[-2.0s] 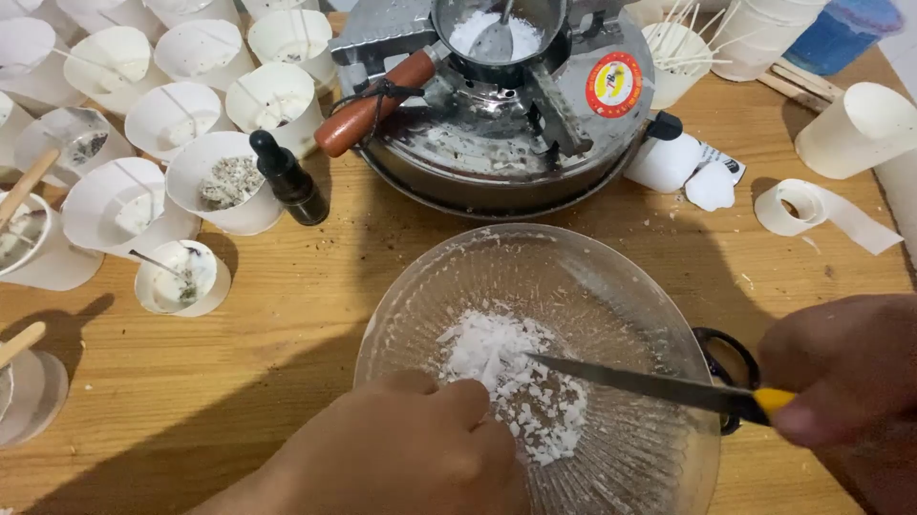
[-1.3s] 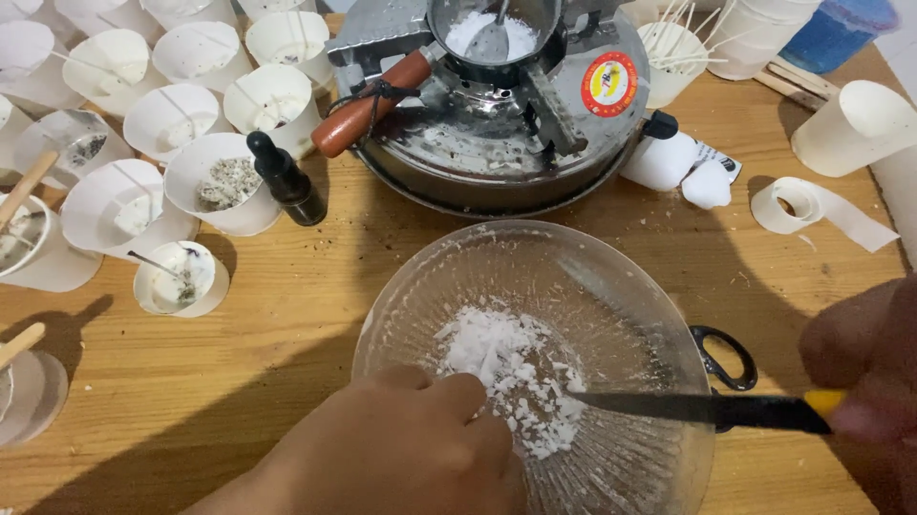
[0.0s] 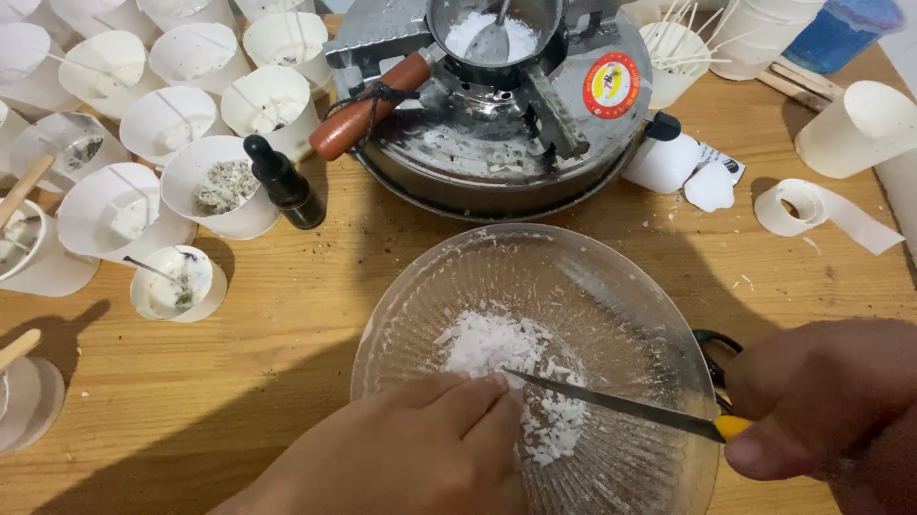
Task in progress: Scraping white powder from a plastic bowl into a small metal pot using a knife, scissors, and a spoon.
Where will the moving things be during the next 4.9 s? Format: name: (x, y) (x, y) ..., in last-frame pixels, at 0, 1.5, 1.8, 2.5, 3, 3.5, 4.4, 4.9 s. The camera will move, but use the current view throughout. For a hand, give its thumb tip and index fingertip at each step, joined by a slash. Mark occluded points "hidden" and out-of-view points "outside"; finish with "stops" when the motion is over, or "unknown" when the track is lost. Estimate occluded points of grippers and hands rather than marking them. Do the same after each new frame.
yellow-handled knife: (676, 421) (680, 434) (671, 433) (678, 467) (681, 429) (681, 443) (682, 469) (670, 455)
clear ribbed plastic bowl: (534, 383) (534, 383) (534, 383) (534, 383) (534, 383) (557, 386) (563, 391) (563, 391)
left hand: (503, 488)/(490, 480) (498, 479)/(496, 450) (497, 470)/(487, 457) (498, 476)/(485, 470) (492, 479)/(485, 470) (538, 480)/(501, 487) (499, 371)/(485, 399) (565, 408)/(492, 395)
right hand: outside/(864, 500) (800, 504)/(752, 472) outside/(807, 500) outside/(852, 514) outside/(795, 491) unknown

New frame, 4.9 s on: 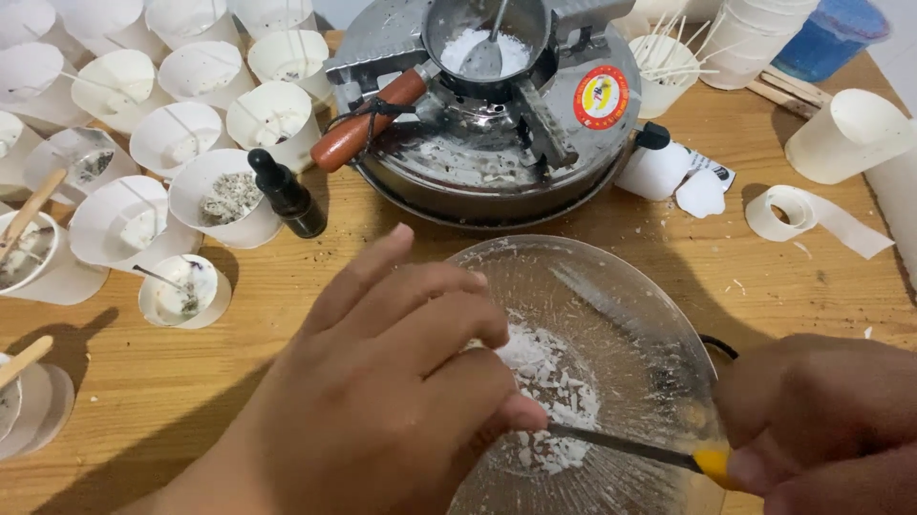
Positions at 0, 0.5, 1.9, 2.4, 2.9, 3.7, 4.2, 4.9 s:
yellow-handled knife: (662, 456) (639, 427) (644, 417) (749, 460) (728, 441) (712, 441) (744, 447) (716, 438)
left hand: (555, 409)/(485, 397) (482, 370)/(538, 276) (478, 406)/(515, 272) (473, 402)/(516, 274) (470, 391)/(517, 273) (465, 386)/(515, 275) (483, 421)/(516, 276) (468, 394)/(515, 278)
right hand: outside/(755, 484) outside/(714, 463) outside/(729, 474) (786, 447)/(875, 427) (818, 481)/(823, 466) (801, 434)/(829, 449) (811, 433)/(861, 399) (797, 427)/(848, 447)

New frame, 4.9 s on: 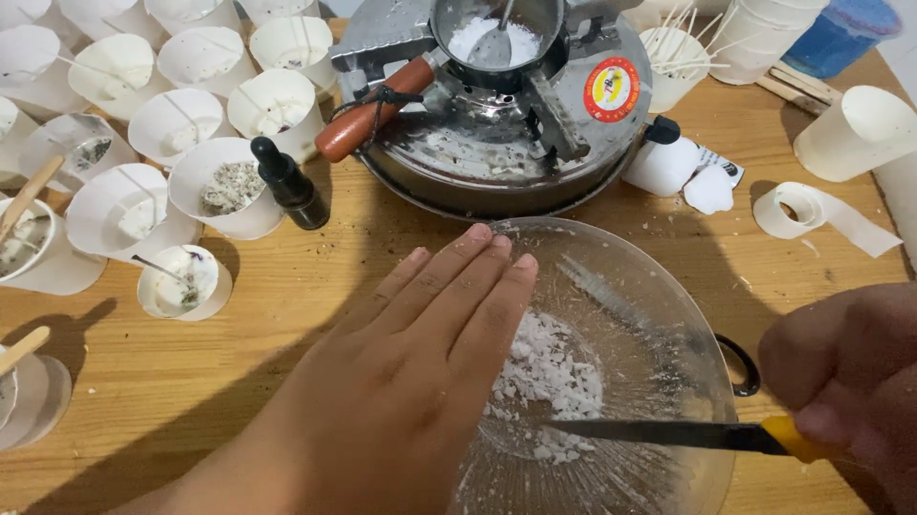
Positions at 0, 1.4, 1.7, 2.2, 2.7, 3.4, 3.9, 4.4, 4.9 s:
yellow-handled knife: (726, 436) (775, 436) (712, 388) (663, 386) (684, 399) (736, 300) (739, 301) (733, 261) (741, 237)
clear ribbed plastic bowl: (559, 378) (561, 378) (561, 378) (564, 377) (569, 381) (564, 374) (572, 368) (575, 337) (590, 340)
left hand: (476, 389)/(525, 272) (484, 408)/(525, 273) (494, 415)/(526, 275) (480, 389)/(531, 270) (472, 375)/(532, 269) (477, 415)/(519, 253) (497, 433)/(540, 258) (518, 463)/(510, 225) outside/(520, 209)
right hand: (810, 426)/(861, 446) (828, 418)/(893, 390) (838, 423)/(805, 384) (796, 431)/(782, 415) (847, 371)/(802, 364) (893, 197)/(861, 206) (841, 270)/(823, 247) (882, 308)/(805, 304) (903, 263)/(836, 267)

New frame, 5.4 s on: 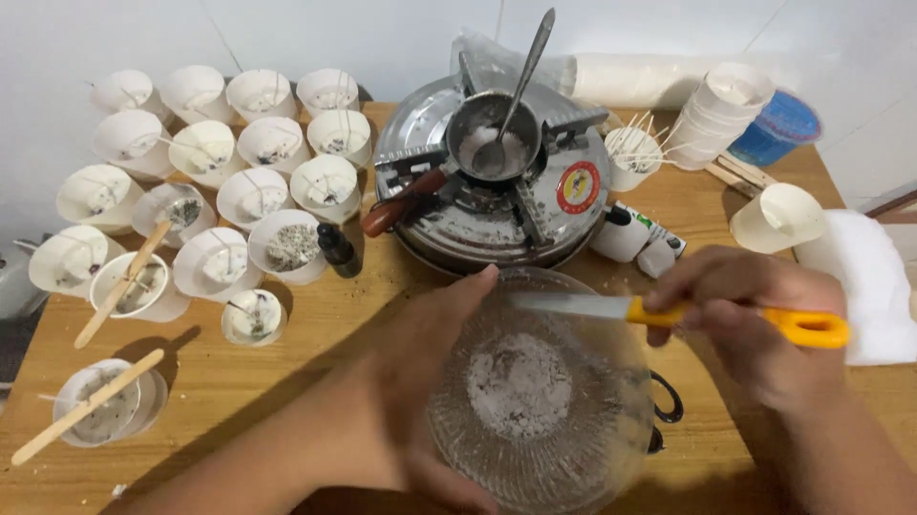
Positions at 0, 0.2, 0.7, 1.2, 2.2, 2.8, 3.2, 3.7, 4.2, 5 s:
yellow-handled knife: (633, 309) (635, 336) (640, 350) (680, 387) (649, 464) (659, 444) (617, 472) (716, 460) (648, 476) (607, 466)
clear ribbed plastic bowl: (536, 386) (532, 395) (530, 394) (530, 404) (543, 405) (543, 409) (536, 409) (537, 405) stops
left hand: outside/(478, 279) outside/(479, 283) outside/(484, 285) (487, 507)/(494, 300) outside/(482, 414) outside/(425, 435) outside/(420, 437) outside/(427, 433) stops
right hand: (703, 315)/(700, 327) (699, 316)/(690, 334) (726, 320)/(695, 346) (792, 416)/(760, 417) outside/(730, 486) (790, 471)/(756, 467) outside/(697, 483) (771, 478)/(810, 504) (764, 490)/(725, 514) outside

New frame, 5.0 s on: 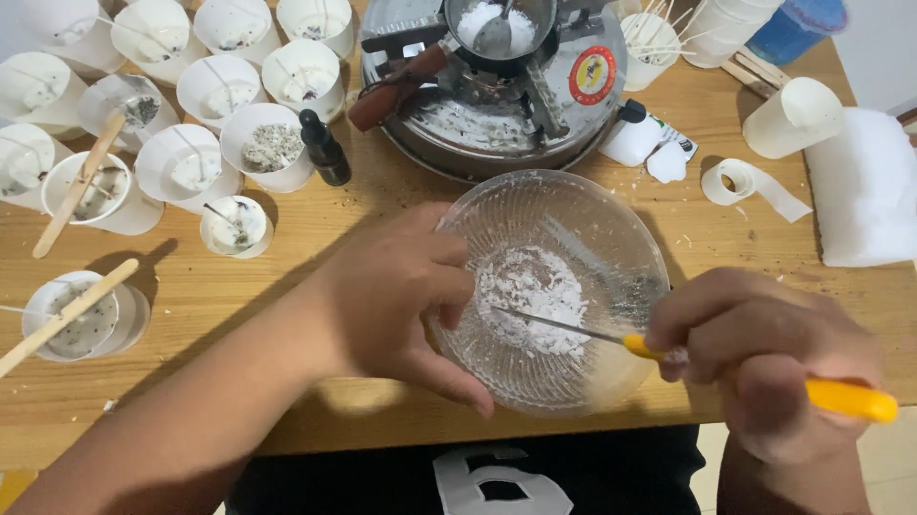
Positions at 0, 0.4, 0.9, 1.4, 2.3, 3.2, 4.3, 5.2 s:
yellow-handled knife: (630, 342) (653, 335) (709, 354) (707, 349) (656, 366) (666, 386) (721, 374) (703, 350)
right hand: (794, 365)/(718, 387) (855, 354)/(739, 366) (885, 333)/(802, 386) (875, 320)/(802, 392) (852, 408)/(746, 406) (819, 397)/(732, 405) (904, 382)/(801, 419) (894, 389)/(777, 399)

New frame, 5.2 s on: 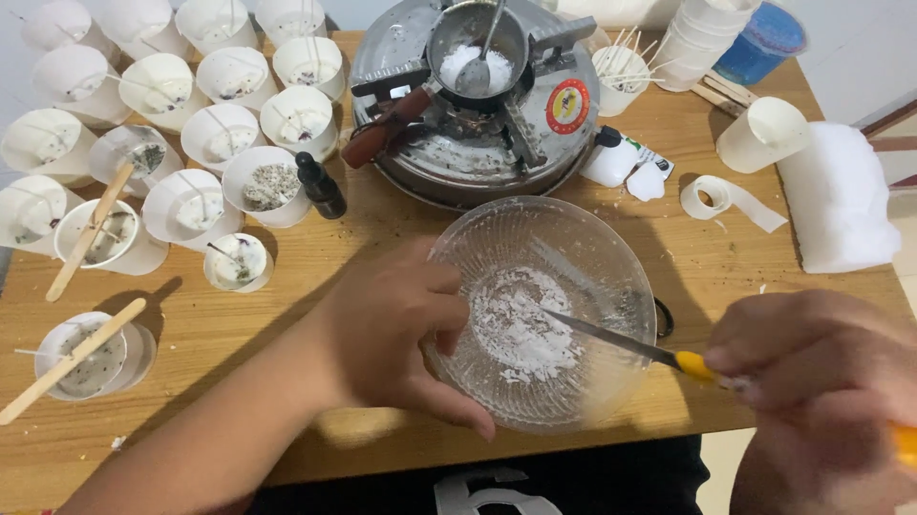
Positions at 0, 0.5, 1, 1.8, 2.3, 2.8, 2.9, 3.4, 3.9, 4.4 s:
right hand: (842, 390)/(752, 405) (856, 396)/(753, 417) (826, 395)/(758, 430) (862, 380)/(772, 412) (868, 388)/(774, 415) (878, 398)/(778, 403) (866, 388)/(777, 405) (851, 379)/(772, 416) (818, 365)/(763, 421) (842, 364)/(756, 402)

